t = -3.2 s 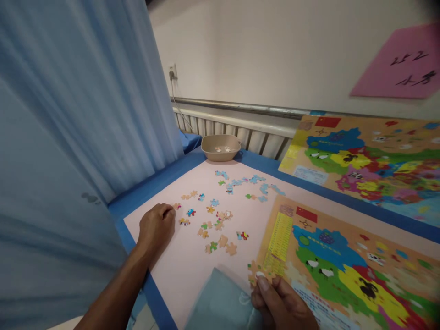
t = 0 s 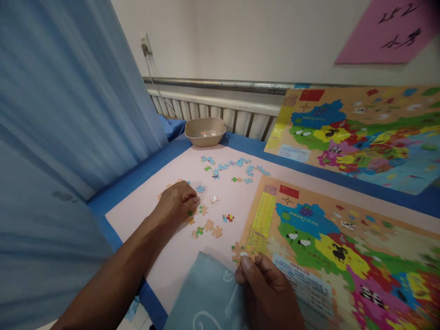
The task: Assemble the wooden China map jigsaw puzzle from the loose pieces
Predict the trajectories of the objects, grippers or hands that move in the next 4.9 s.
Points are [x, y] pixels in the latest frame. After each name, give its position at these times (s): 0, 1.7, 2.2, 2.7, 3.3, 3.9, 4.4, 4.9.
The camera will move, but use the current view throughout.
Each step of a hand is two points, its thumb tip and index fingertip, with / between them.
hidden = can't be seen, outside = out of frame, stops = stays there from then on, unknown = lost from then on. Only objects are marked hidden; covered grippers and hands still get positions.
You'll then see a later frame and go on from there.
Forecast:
green and tan puzzle piece: [208, 168] hidden [228, 221] [234, 235] stops
left hand: [193, 198]/[196, 203] [207, 168]/[207, 171] [230, 221]/[222, 220] [234, 230]/[231, 228] [237, 234]/[233, 231] [234, 231]/[232, 228] stops

